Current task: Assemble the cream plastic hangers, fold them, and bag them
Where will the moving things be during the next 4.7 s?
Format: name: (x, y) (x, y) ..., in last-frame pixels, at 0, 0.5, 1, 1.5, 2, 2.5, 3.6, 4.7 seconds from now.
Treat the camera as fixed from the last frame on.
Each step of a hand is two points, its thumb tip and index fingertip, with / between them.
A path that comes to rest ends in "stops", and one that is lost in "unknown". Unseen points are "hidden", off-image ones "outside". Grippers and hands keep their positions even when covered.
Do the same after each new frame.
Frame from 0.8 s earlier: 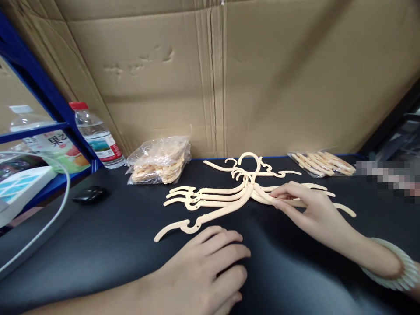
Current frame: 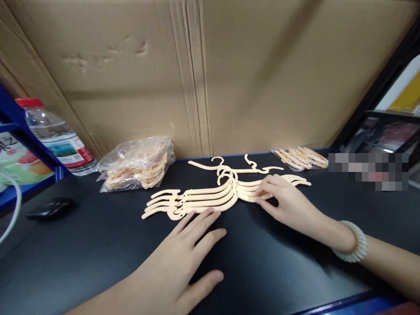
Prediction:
cream plastic folding hanger: (224, 169) (224, 169) (224, 169) (224, 169) (224, 169) (224, 169) (258, 180) (253, 192)
cream hanger end piece: (251, 163) (251, 163) (251, 162) (244, 153) (194, 195) (180, 192) (162, 187) (164, 188)
left hand: (215, 271)/(228, 235) (214, 280)/(231, 234) (213, 272)/(233, 249) (214, 266)/(230, 250) (198, 214)/(205, 211) (195, 213)/(192, 209) (181, 193)/(179, 197) (183, 200)/(180, 206)
right hand: (260, 198)/(257, 198) (262, 191)/(259, 193) (254, 162)/(257, 164) (241, 154)/(245, 157) (191, 209)/(198, 203) (236, 172)/(235, 172) (272, 185)/(265, 185) (273, 192)/(265, 192)

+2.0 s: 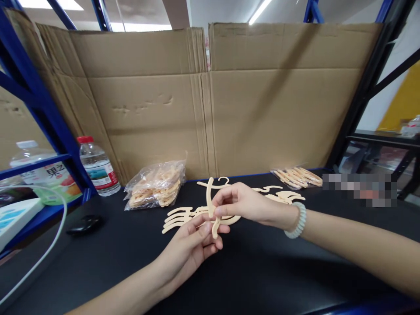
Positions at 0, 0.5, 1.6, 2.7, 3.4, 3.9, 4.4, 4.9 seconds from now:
cream plastic folding hanger: (227, 186) (231, 188) (258, 197) (257, 206) (257, 211) (250, 202) (242, 209) (242, 215)
cream hanger end piece: (211, 207) (200, 206) (186, 202) (189, 202) (187, 203) (178, 211) (177, 250) (178, 233)
left hand: (215, 222)/(219, 221) (212, 222)/(209, 220) (201, 206)/(199, 210) (203, 211)/(201, 216) (205, 213)/(196, 218) (204, 214)/(194, 217) (243, 293)/(253, 276) (237, 292)/(240, 249)
right hand: (211, 217)/(214, 214) (241, 191)/(240, 191) (271, 200)/(266, 201) (273, 206)/(266, 206) (271, 212)/(265, 213) (267, 212)/(261, 210) (262, 217)/(260, 218) (261, 217)/(259, 219)

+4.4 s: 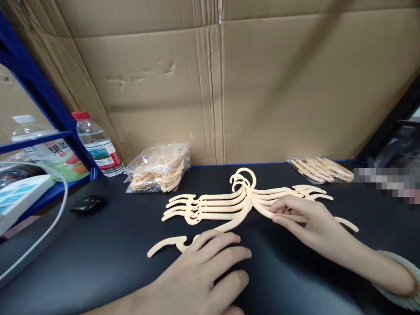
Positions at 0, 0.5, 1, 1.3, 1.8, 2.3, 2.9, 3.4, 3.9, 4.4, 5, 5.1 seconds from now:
cream plastic folding hanger: (249, 205) (249, 205) (247, 200) (244, 184) (240, 180) (243, 181) stops
cream plastic folding hanger: (251, 201) (249, 207) (245, 206) (243, 188) (239, 184) (243, 186) stops
stack of cream plastic hangers: (247, 196) (247, 196) (245, 192) (243, 179) (239, 174) (242, 176) stops
cream hanger end piece: hidden hidden (176, 207) hidden hidden hidden (187, 186) stops
cream hanger end piece: (174, 242) (176, 223) (172, 214) (176, 196) (175, 190) (178, 192) (182, 195) (182, 195) (183, 195) stops
left hand: (249, 311)/(262, 291) (240, 300)/(246, 249) (219, 216)/(219, 193) (221, 195)/(219, 179) (218, 189)/(216, 175) (219, 192)/(218, 177) (217, 216)/(222, 199) (215, 216)/(222, 207) (213, 217)/(219, 208) (214, 216)/(218, 205) stops
right hand: (275, 214)/(273, 215) (273, 213)/(271, 215) (261, 210)/(260, 185) (255, 191)/(256, 174) (249, 185)/(252, 170) (254, 190)/(254, 172) (271, 195)/(264, 193) (287, 188)/(283, 189) (291, 191)/(286, 191) (294, 188)/(288, 184) (291, 187)/(285, 184) (291, 186)/(285, 183)

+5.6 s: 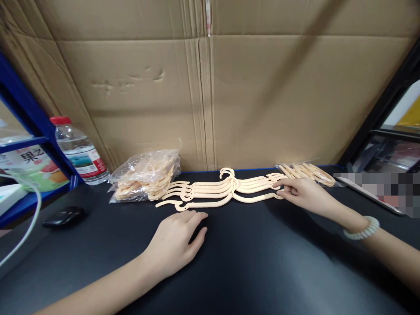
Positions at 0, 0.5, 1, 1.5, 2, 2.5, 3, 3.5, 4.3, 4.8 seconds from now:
cream plastic folding hanger: (233, 194) (233, 193) (233, 193) (236, 185) (245, 171) (249, 168) (240, 180) (229, 188) (228, 188) (237, 238)
cream hanger end piece: (175, 203) (174, 201) (175, 202) (178, 199) (182, 195) (179, 194) (181, 195) (197, 215) stops
left hand: (203, 227)/(207, 217) (203, 226)/(208, 217) (202, 230)/(210, 222) (198, 228)/(205, 218) (192, 219)/(189, 210) (184, 209)/(177, 202) (192, 218)/(179, 194) (202, 218)/(202, 203) (199, 212)/(199, 203) (206, 216)/(203, 216)
right hand: (278, 190)/(274, 189) (279, 190)/(274, 189) (272, 195)/(272, 199) (279, 187)/(274, 186) (282, 182)/(280, 181) (283, 183)/(281, 181) (277, 189)/(275, 187) (273, 196)/(269, 195) (273, 195)/(266, 191) (269, 198)/(267, 189)

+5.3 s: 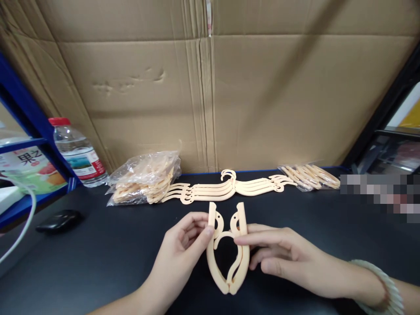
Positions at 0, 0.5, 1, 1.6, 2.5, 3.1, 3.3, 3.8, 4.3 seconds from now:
cream plastic folding hanger: (228, 252) (234, 252) (232, 258) (233, 248) (233, 241) stops
cream hanger end piece: (215, 218) (220, 221) (218, 223) (224, 220) (225, 218) stops
left hand: (217, 225)/(215, 223) (223, 233)/(223, 228) (224, 237)/(221, 224) (224, 251)/(232, 229) (225, 267)/(234, 246) (209, 241)/(219, 230) (205, 236)/(217, 228) (205, 237)/(219, 229) (202, 229)/(211, 222)
right hand: (261, 263)/(238, 243) (265, 283)/(236, 238) (267, 284)/(244, 240) (258, 273)/(235, 232) (269, 242)/(240, 239) (271, 212)/(254, 208) (276, 197)/(264, 190) (273, 199)/(264, 194) (274, 197)/(272, 198)

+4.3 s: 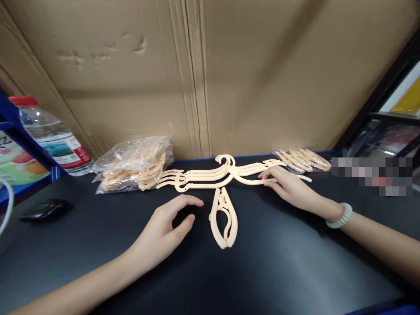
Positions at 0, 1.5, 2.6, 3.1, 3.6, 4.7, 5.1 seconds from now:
cream plastic folding hanger: (233, 175) (230, 178) (226, 172) (234, 189) (241, 242) (233, 252) (243, 234)
cream hanger end piece: (172, 183) (187, 198) (186, 196) (182, 191) (210, 209) (217, 209) (229, 198)
left hand: (194, 213)/(203, 206) (193, 202)/(195, 196) (191, 199)/(196, 198) (191, 196)/(186, 187) (215, 215)/(210, 200) (222, 225)/(221, 214) (213, 222)/(218, 206)
right hand: (266, 180)/(264, 182) (268, 186)/(264, 185) (274, 181)/(268, 177) (281, 168)/(277, 152) (262, 227)/(243, 219) (268, 283)/(231, 230) (267, 243)/(235, 209)

